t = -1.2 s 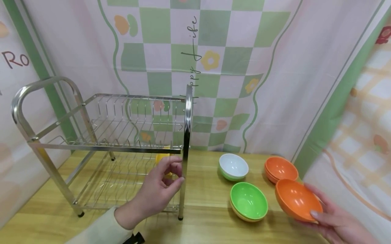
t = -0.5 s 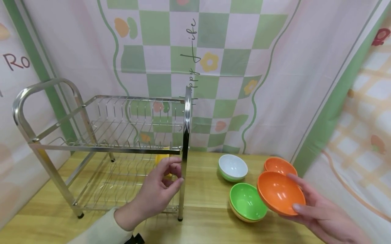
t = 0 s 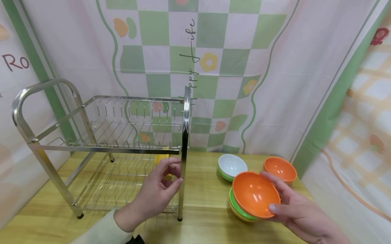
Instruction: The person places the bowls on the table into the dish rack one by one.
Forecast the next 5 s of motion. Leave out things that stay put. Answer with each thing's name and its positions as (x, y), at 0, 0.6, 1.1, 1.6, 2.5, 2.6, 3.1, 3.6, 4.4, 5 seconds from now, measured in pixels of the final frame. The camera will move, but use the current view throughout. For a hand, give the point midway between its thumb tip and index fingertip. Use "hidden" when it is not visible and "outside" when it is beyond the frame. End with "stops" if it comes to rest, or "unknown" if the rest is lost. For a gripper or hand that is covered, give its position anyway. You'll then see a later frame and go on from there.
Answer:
orange plastic bowl: (255, 195) (235, 201) (227, 204) (226, 204) (223, 207) (222, 207) (219, 205) (216, 208) (210, 213) (202, 216)
left hand: (191, 171) (191, 172) (191, 173) (187, 190) (209, 198) (210, 199) (210, 199) (210, 199) (204, 203) (196, 208)
right hand: (272, 190) (252, 194) (243, 196) (243, 195) (239, 198) (239, 198) (236, 197) (233, 198) (227, 204) (222, 206)

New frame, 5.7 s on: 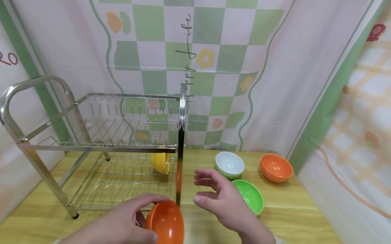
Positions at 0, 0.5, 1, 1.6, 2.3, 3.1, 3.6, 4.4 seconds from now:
orange plastic bowl: (166, 223) (157, 217) (151, 211) (135, 185) (135, 171) (137, 167) (140, 166) (142, 164)
left hand: (171, 217) (164, 206) (161, 200) (149, 179) (146, 166) (147, 165) (149, 162) (152, 160)
right hand: (202, 184) (188, 176) (188, 176) (188, 175) (187, 177) (187, 182) stops

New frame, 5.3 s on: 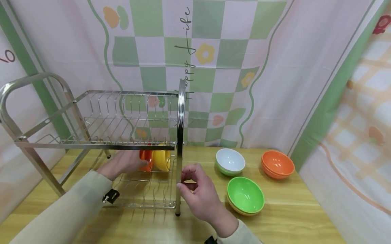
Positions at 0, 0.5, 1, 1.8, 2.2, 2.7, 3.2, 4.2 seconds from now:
left hand: (156, 155) (157, 155) (160, 148) (177, 165) (181, 167) (185, 170) stops
right hand: (188, 179) (188, 180) (188, 180) (187, 181) (189, 184) (196, 181) (206, 178) (267, 165)

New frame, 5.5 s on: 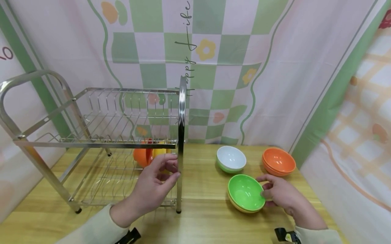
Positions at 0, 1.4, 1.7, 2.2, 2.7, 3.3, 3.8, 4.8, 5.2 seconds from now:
green plastic bowl: (246, 192) (250, 190) (251, 189) (252, 187) (252, 185) (250, 185) (239, 189) (230, 197) (227, 201)
left hand: (187, 167) (188, 167) (188, 167) (188, 167) (188, 167) (188, 167) (188, 167) (197, 197) (213, 198)
right hand: (267, 187) (270, 184) (270, 181) (272, 180) (271, 179) (268, 177) (256, 180) (248, 184) (244, 187)

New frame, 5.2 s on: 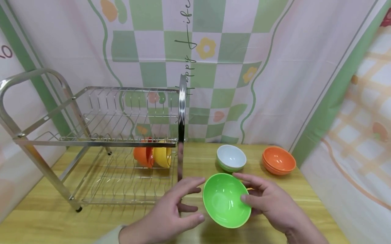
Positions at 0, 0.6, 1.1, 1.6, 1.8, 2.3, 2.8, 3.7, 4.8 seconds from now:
green plastic bowl: (227, 200) (220, 201) (218, 201) (216, 204) (215, 205) (210, 207) (205, 208) (155, 213) (110, 169)
left hand: (213, 197) (214, 196) (213, 196) (210, 199) (210, 200) (205, 200) (200, 199) (162, 198) (125, 160)
right hand: (244, 186) (239, 186) (237, 187) (236, 190) (235, 192) (232, 193) (228, 197) (216, 185) (188, 177)

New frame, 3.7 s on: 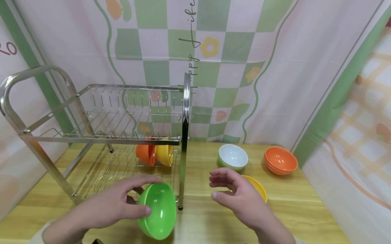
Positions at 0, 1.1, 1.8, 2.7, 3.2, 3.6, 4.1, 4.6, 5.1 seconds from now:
green plastic bowl: (158, 210) (113, 166) (117, 158) (123, 155) (125, 154) (126, 153) (125, 150) (128, 152) (130, 152)
left hand: (165, 196) (127, 158) (128, 160) (136, 147) (137, 146) (140, 144) (141, 138) stops
right hand: (218, 184) (190, 175) (190, 179) stops

